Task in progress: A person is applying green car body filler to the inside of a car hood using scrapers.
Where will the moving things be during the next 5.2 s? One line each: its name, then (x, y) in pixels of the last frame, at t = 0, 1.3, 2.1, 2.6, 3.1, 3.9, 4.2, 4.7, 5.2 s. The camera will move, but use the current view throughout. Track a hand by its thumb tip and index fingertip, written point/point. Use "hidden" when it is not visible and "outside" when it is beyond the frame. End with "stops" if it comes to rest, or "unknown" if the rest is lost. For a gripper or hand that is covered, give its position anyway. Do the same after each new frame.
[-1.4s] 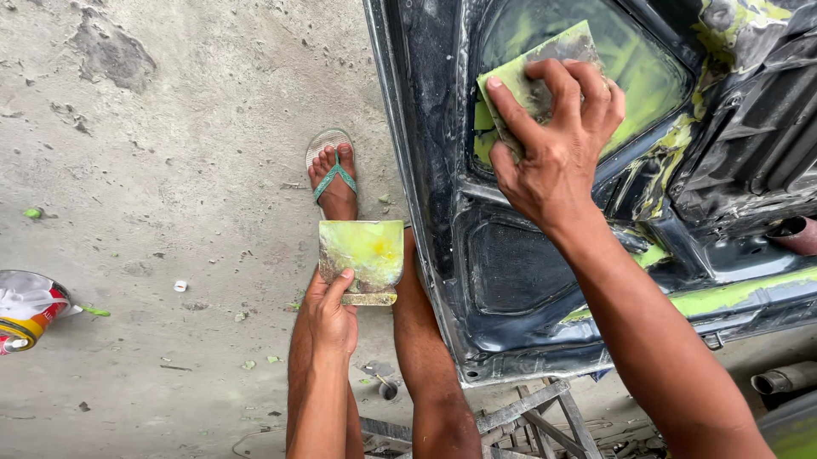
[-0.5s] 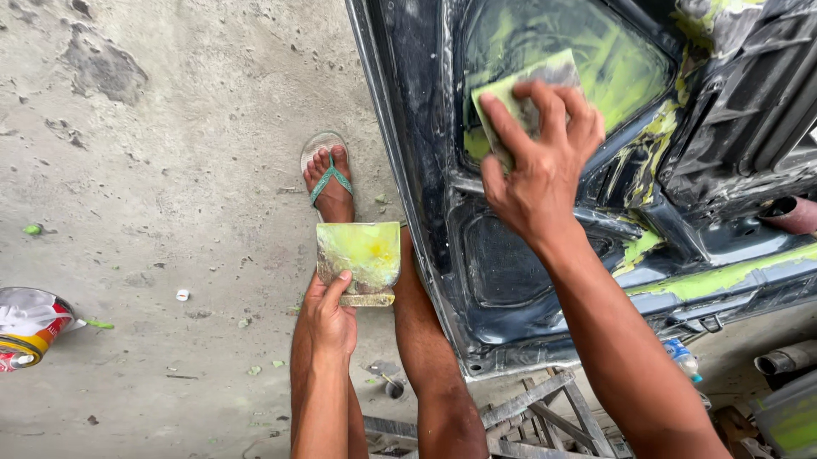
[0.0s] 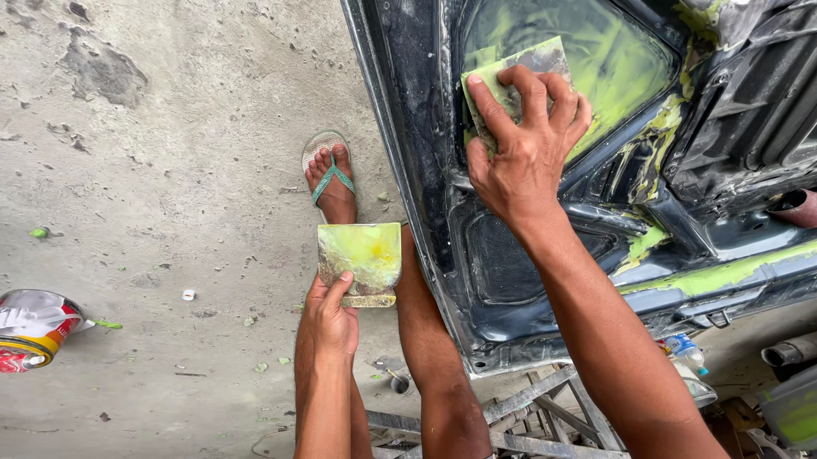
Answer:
metal scraper with green filler and a yellow spot: (360, 261) (360, 261) (359, 261) (357, 260) (356, 258) (363, 259) (360, 259) (416, 436) hidden
metal scraper with green edge and crusted grip: (518, 92) (519, 146) (530, 125) (554, 97) (565, 105) (519, 132) (516, 140) outside hidden
left hand: (350, 283)/(342, 259) (348, 279)/(341, 267) (349, 283)/(343, 262) (348, 283)/(342, 260) (346, 282)/(341, 261) (353, 277)/(348, 266) (351, 277)/(345, 267) outside/(381, 403) unknown
right hand: (486, 150)/(473, 89) (495, 193)/(475, 147) (496, 173)/(492, 123) (513, 151)/(514, 97) (523, 125)/(552, 70) (490, 176)/(483, 118) (485, 190)/(477, 138) outside unknown

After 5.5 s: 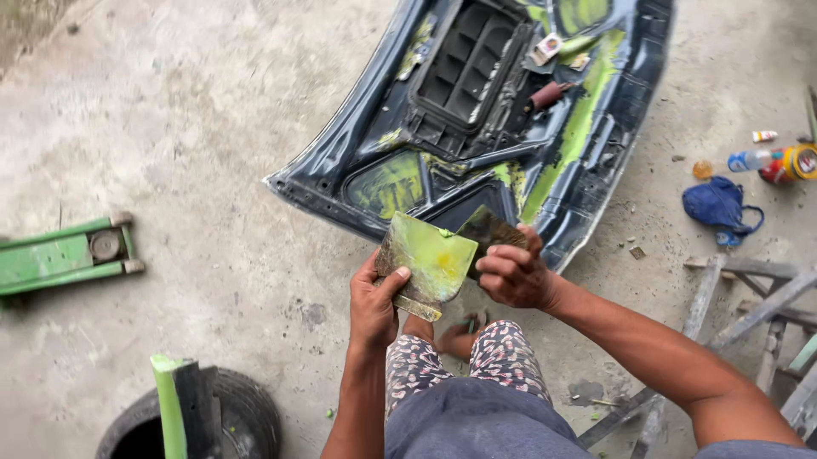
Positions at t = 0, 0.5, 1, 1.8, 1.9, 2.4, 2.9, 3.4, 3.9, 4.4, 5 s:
metal scraper with green filler and a yellow spot: (426, 261) (619, 374) outside outside outside outside outside outside outside (587, 436) outside
metal scraper with green edge and crusted grip: (492, 238) (717, 391) outside outside outside outside outside outside outside outside (616, 413)
left hand: (411, 275)/(403, 257) (593, 383)/(592, 355) outside outside/(629, 451) outside/(645, 458) outside/(659, 456) outside outside outside (573, 443)/(572, 409) outside
right hand: (481, 281)/(489, 285) (665, 406)/(708, 406) outside/(751, 445) outside outside outside outside outside outside outside (627, 441)/(625, 422)

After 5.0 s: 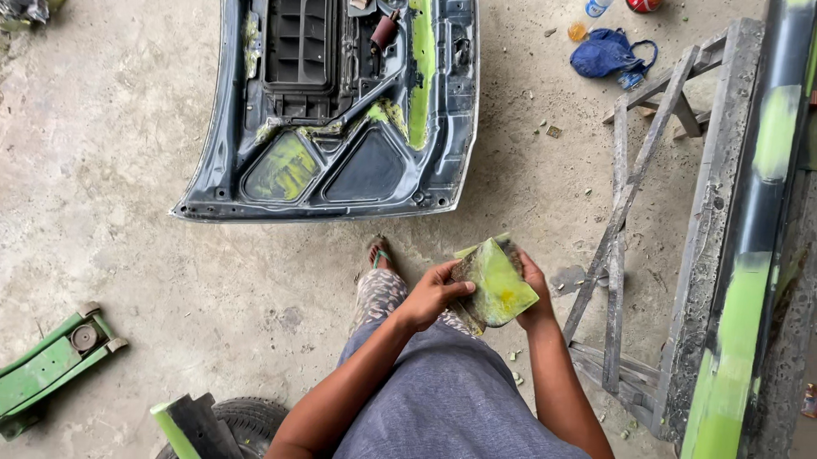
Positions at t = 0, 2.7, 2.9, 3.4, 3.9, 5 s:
metal scraper with green filler and a yellow spot: (493, 286) hidden hidden hidden (426, 140) (446, 129)
metal scraper with green edge and crusted grip: (492, 249) (427, 42) (425, 43) (431, 44) (439, 47) (470, 95)
right hand: (507, 267)/(504, 254) (436, 41)/(425, 38) (436, 43)/(420, 38) (439, 45)/(431, 38) (449, 50)/(439, 45) (484, 96)/(473, 89)

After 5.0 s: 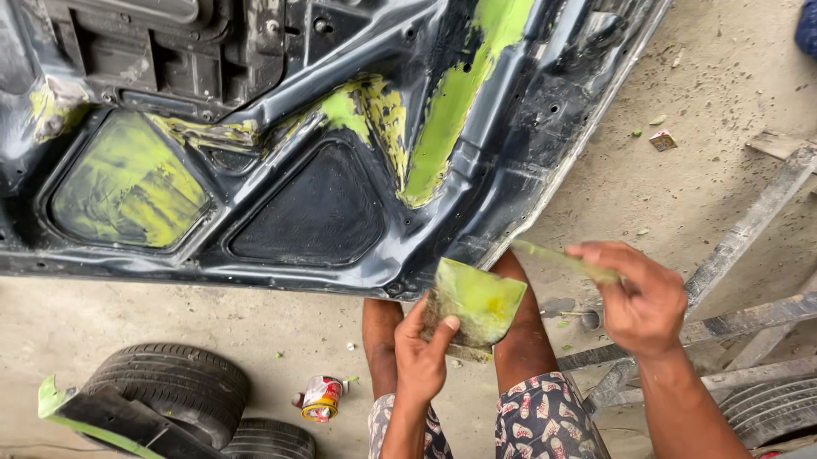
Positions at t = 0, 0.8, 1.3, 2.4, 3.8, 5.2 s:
metal scraper with green filler and a yellow spot: (472, 306) (426, 343) (422, 345) (421, 347) outside outside
metal scraper with green edge and crusted grip: (562, 260) (459, 171) (458, 172) (434, 165) outside outside
left hand: (459, 324)/(453, 294) (414, 358)/(413, 338) (410, 359)/(408, 339) (409, 361)/(406, 339) outside outside
right hand: (592, 287)/(578, 267) (470, 179)/(471, 172) (468, 180)/(472, 174) (459, 172)/(441, 168) outside outside

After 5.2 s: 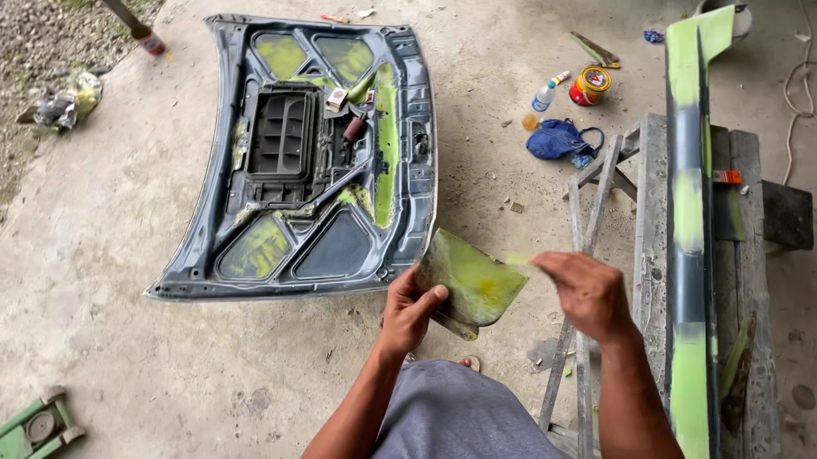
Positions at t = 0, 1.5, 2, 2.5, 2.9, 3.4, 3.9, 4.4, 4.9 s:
metal scraper with green filler and a yellow spot: (470, 282) (471, 300) (460, 290) (478, 289) (482, 286) (459, 260) (479, 279) (480, 288) (484, 291)
metal scraper with green edge and crusted grip: (530, 264) (582, 269) (507, 287) (538, 264) (534, 264) (567, 248) (536, 271) (528, 297) (526, 265)
left hand: (445, 295)/(443, 282) (455, 309)/(466, 290) (452, 295)/(454, 291) (465, 306)/(473, 287) (455, 290)/(455, 286) (442, 276)/(441, 263) (465, 286)/(465, 280) (461, 293)/(466, 286) (474, 301)/(481, 284)
right hand: (547, 274)/(534, 268) (581, 270)/(585, 260) (517, 284)/(525, 281) (551, 265)/(552, 265) (536, 279)/(523, 278) (583, 259)/(572, 251) (515, 284)/(519, 271) (514, 298)/(501, 283) (537, 273)/(546, 260)

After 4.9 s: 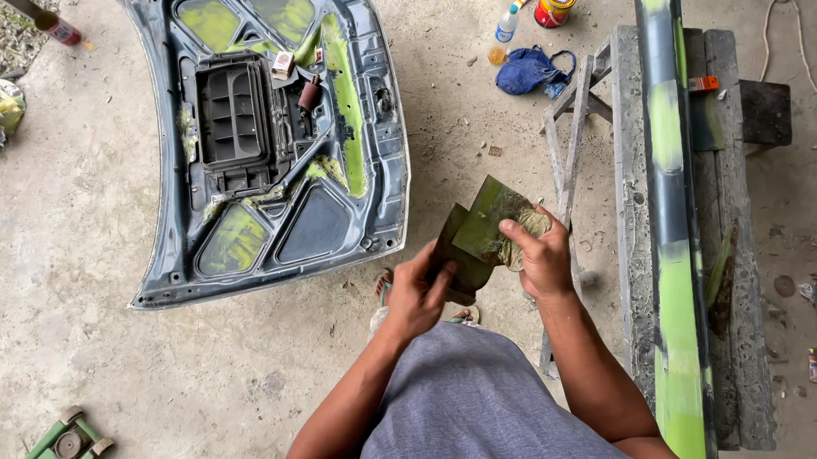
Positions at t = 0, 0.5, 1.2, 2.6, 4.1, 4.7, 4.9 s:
metal scraper with green filler and a yellow spot: (460, 261) (427, 282) (446, 222) (480, 79) outside outside outside
metal scraper with green edge and crusted grip: (502, 224) (477, 222) (524, 160) (518, 75) outside outside outside
left hand: (451, 273)/(456, 254) (439, 280)/(442, 289) (428, 238)/(431, 229) (493, 74)/(492, 86) outside outside outside
right hand: (514, 231)/(522, 215) (479, 229)/(487, 204) (533, 186)/(526, 172) (530, 74)/(527, 73) outside outside outside

